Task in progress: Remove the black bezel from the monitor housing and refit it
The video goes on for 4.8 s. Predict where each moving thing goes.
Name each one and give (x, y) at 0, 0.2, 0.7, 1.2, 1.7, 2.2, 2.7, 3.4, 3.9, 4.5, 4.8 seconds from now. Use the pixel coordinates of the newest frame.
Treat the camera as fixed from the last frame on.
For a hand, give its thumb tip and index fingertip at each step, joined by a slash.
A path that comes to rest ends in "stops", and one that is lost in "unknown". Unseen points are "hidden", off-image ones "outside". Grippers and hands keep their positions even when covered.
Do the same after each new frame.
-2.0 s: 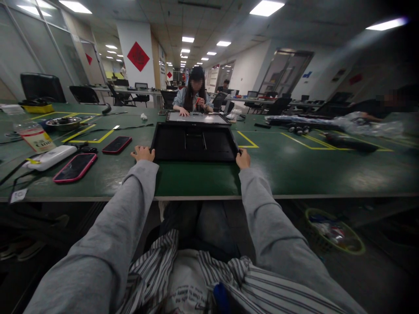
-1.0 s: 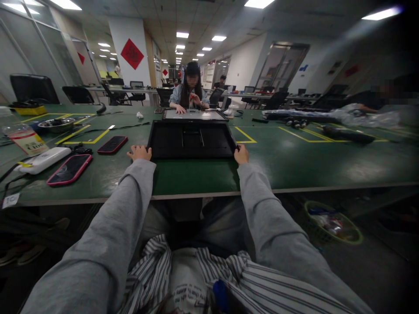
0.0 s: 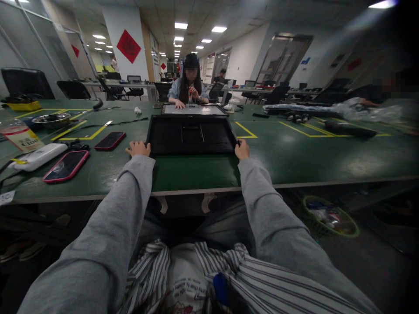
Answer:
black monitor bezel frame: (191, 134) (191, 134) (191, 134) (192, 134) (192, 134) (192, 134) (192, 134) (198, 101) (191, 130) (191, 133) (191, 134)
left hand: (149, 144)/(145, 145) (149, 144)/(145, 145) (149, 144)/(145, 145) (149, 144)/(146, 145) (149, 144)/(146, 145) (149, 144)/(146, 145) (149, 144)/(146, 145) (145, 132)/(142, 126) (148, 142)/(149, 139) (148, 144)/(149, 144) (149, 145)/(148, 145)
right hand: (237, 145)/(237, 140) (237, 145)/(237, 140) (237, 145)/(237, 140) (237, 145)/(237, 140) (237, 145)/(237, 140) (236, 145)/(237, 140) (237, 146)/(237, 140) (249, 135)/(256, 124) (238, 143)/(238, 137) stops

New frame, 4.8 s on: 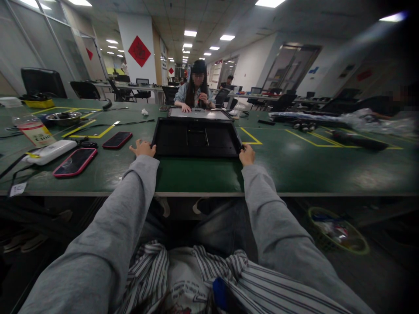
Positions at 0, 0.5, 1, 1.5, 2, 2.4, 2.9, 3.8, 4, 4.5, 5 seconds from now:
black monitor bezel frame: (196, 137) (197, 137) (197, 138) (196, 137) (196, 137) (221, 141) (267, 149) (303, 150) (303, 150) (302, 148) (301, 140)
black monitor back housing: (197, 139) (197, 139) (197, 139) (197, 139) (197, 139) (221, 142) (265, 149) (300, 150) stops
left hand: (155, 146)/(154, 146) (155, 146)/(153, 146) (155, 145)/(153, 145) (155, 145)/(153, 146) (155, 146)/(154, 145) (180, 147)/(180, 144) (159, 136)/(162, 141) (145, 138)/(147, 143) (145, 138)/(147, 143) (146, 138)/(148, 145) (148, 138)/(149, 146)
right hand: (242, 151)/(242, 145) (242, 151)/(242, 145) (242, 151)/(243, 145) (242, 151)/(243, 146) (243, 150)/(242, 146) (260, 151)/(265, 148) (210, 151)/(217, 141) (249, 152)/(253, 143) (251, 151)/(253, 143) (253, 149)/(258, 145) (253, 145)/(258, 146)

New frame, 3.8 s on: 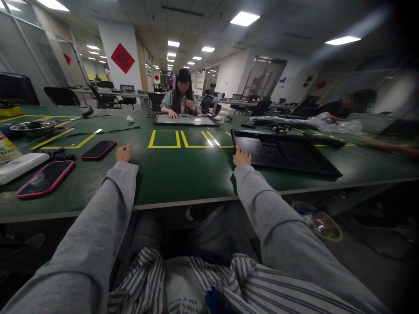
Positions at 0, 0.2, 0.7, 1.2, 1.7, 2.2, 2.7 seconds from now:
black monitor bezel frame: (280, 151) (281, 151) (279, 150) (278, 142) (174, 141) (179, 149) (179, 148)
left hand: (130, 146)/(132, 151) (130, 146)/(132, 151) (131, 146)/(133, 153) (133, 146)/(135, 154) (133, 140)/(137, 150) (158, 159)/(153, 153) (160, 168)/(158, 154)
right hand: (234, 155)/(237, 147) (236, 154)/(237, 147) (238, 152)/(242, 149) (237, 148)/(242, 149) (183, 172)/(186, 170) (193, 172)/(194, 171) (201, 163)/(200, 162)

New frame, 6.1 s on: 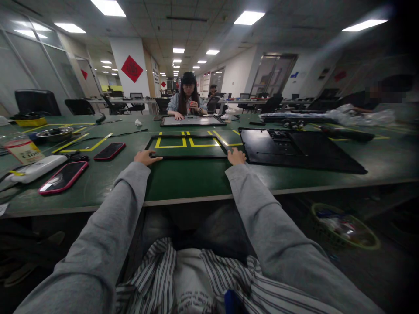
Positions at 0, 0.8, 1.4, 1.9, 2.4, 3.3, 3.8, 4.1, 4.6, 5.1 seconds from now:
left hand: (162, 158)/(155, 153) (168, 160)/(163, 157) (169, 159)/(165, 157) (165, 158)/(160, 154) (166, 157)/(162, 153) (161, 147)/(161, 146) (160, 151)/(158, 148) (161, 155)/(161, 151) (163, 153)/(162, 150) (171, 160)/(166, 157)

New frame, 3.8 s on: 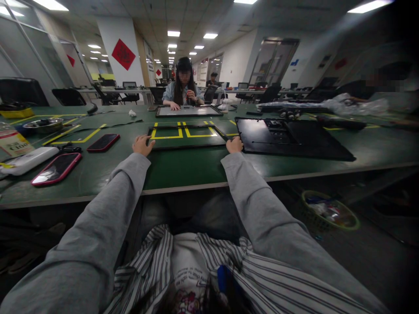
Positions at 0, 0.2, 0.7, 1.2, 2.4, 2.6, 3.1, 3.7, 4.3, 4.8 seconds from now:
black monitor bezel frame: (186, 137) (186, 136) (186, 137) (186, 137) (188, 121) (190, 120) (189, 123) (192, 126) (195, 135) (190, 132)
black monitor back housing: (286, 138) (286, 138) (286, 138) (286, 138) (267, 138) (242, 136) (193, 136) (191, 132) stops
left hand: (155, 142)/(153, 138) (157, 145)/(156, 141) (159, 143)/(158, 140) (166, 151)/(162, 148) (160, 141)/(156, 139) (160, 141)/(157, 139) (161, 140)/(158, 137) (167, 146)/(165, 143) (174, 158)/(171, 151) (164, 151)/(162, 149)
right hand: (230, 142)/(232, 139) (230, 142)/(230, 140) (232, 140)/(232, 138) (234, 140)/(235, 136) (219, 145)/(217, 138) (191, 145)/(191, 139) (185, 140)/(185, 136) (241, 133)/(242, 132) (243, 141)/(243, 135) (238, 144)/(238, 137)

